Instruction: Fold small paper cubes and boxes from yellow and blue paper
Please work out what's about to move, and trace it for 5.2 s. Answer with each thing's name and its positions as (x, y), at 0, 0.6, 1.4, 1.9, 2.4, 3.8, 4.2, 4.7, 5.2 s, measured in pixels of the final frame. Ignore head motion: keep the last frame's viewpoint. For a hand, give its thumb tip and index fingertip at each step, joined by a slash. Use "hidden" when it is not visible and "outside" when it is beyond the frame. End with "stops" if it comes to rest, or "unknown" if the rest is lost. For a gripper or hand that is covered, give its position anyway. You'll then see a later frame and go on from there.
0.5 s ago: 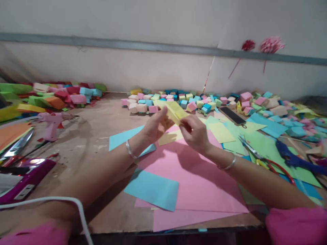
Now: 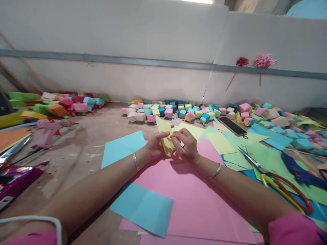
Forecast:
folded yellow paper: (166, 137) (174, 138) (174, 142) (174, 141) (174, 143) (174, 144) (180, 140) (178, 141) (177, 145)
left hand: (171, 133)/(175, 128) (177, 141)/(177, 132) (177, 142)/(175, 138) (179, 142)/(177, 137) unknown
right hand: (174, 138)/(171, 140) (181, 135)/(181, 135) (180, 140)/(177, 139) (178, 139)/(177, 139) (180, 139)/(180, 138) (178, 142)/(177, 138) (183, 135)/(183, 135) (177, 139)/(179, 138) (178, 140)/(178, 136)

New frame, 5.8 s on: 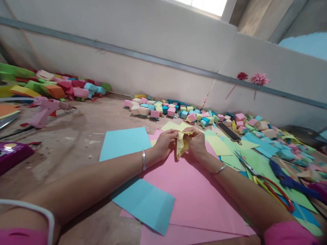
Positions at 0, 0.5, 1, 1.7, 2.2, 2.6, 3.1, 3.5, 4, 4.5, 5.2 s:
left hand: (181, 135)/(179, 134) (180, 135)/(176, 133) (175, 138)/(180, 136) (174, 137)/(179, 135) (174, 140)/(180, 137) (175, 138)/(178, 136) (177, 138)/(177, 138) (176, 137)/(177, 137) (178, 134)/(176, 131) (177, 134)/(174, 132) (172, 139)/(178, 138)
right hand: (183, 135)/(182, 134) (183, 133)/(181, 133) (181, 136)/(180, 138) (182, 138)/(180, 138) (182, 138)/(181, 141) (181, 138)/(180, 139) (182, 137)/(180, 137) (184, 138)/(183, 138) (189, 129)/(186, 130) (184, 133)/(182, 133) (184, 137)/(180, 137)

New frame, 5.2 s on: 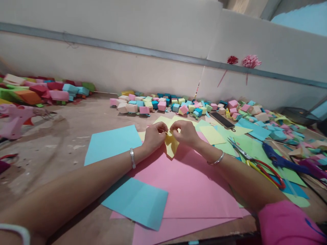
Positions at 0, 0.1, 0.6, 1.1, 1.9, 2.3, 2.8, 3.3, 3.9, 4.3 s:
folded yellow paper: (171, 142) (171, 142) (172, 142) (169, 141) (169, 140) (169, 138) (170, 130) (173, 122) (167, 127) (168, 125)
left hand: (163, 135)/(168, 133) (163, 135)/(168, 133) (169, 132)/(169, 128) (169, 127)/(167, 122) (173, 128)/(177, 133) (171, 123)/(175, 128) (169, 126)/(173, 124) (168, 131)/(173, 126) (164, 129)/(166, 126) (166, 125)/(167, 126)
right hand: (174, 131)/(171, 132) (172, 131)/(170, 131) (174, 130)/(172, 132) (173, 129)/(173, 133) (176, 129)/(174, 132) (176, 128)/(176, 132) (180, 127)/(179, 124) (172, 130)/(173, 129) stops

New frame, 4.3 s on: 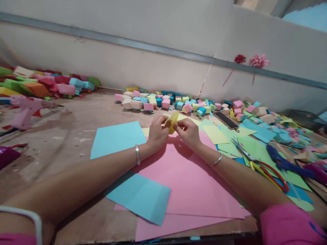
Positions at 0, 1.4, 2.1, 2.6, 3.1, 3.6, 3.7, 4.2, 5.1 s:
folded yellow paper: (172, 122) (175, 124) (172, 125) (174, 124) (180, 123) (182, 123) (182, 122) (178, 124) (177, 127)
left hand: (170, 122)/(171, 123) (172, 128)/(174, 127) (175, 127)/(173, 128) (173, 127)/(174, 125) (178, 128)/(173, 124) (180, 129)/(177, 127) (181, 132)/(178, 127) (174, 129)/(176, 126) (176, 128)/(175, 129)
right hand: (175, 126)/(176, 128) (178, 126)/(177, 125) (177, 124)/(176, 125) (177, 127)/(177, 129) (181, 126)/(179, 122) (181, 124)/(180, 125) (181, 124)/(180, 125) (178, 128)/(176, 125) (177, 129)/(176, 130)

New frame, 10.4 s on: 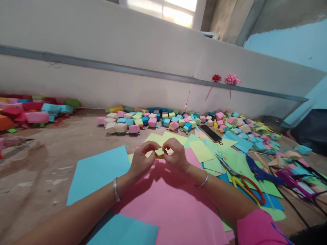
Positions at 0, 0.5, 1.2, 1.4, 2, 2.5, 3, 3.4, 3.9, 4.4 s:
folded yellow paper: (159, 153) (162, 152) (156, 147) (157, 148) (155, 151) (157, 153) stops
left hand: (156, 153)/(159, 150) (160, 149)/(161, 148) (153, 144)/(155, 144) (154, 144)/(155, 144) (149, 149)/(152, 150) (150, 151)/(154, 153) (152, 149)/(156, 150) (151, 149)/(155, 150) (151, 150)/(155, 152) (153, 150)/(156, 151)
right hand: (166, 151)/(165, 153) (167, 150)/(165, 153) (167, 145)/(162, 140) (162, 144)/(158, 145) (161, 149)/(155, 147) (160, 151)/(155, 151) (161, 152)/(157, 155) (162, 162)/(150, 153) (163, 152)/(154, 148) (161, 149)/(154, 149)

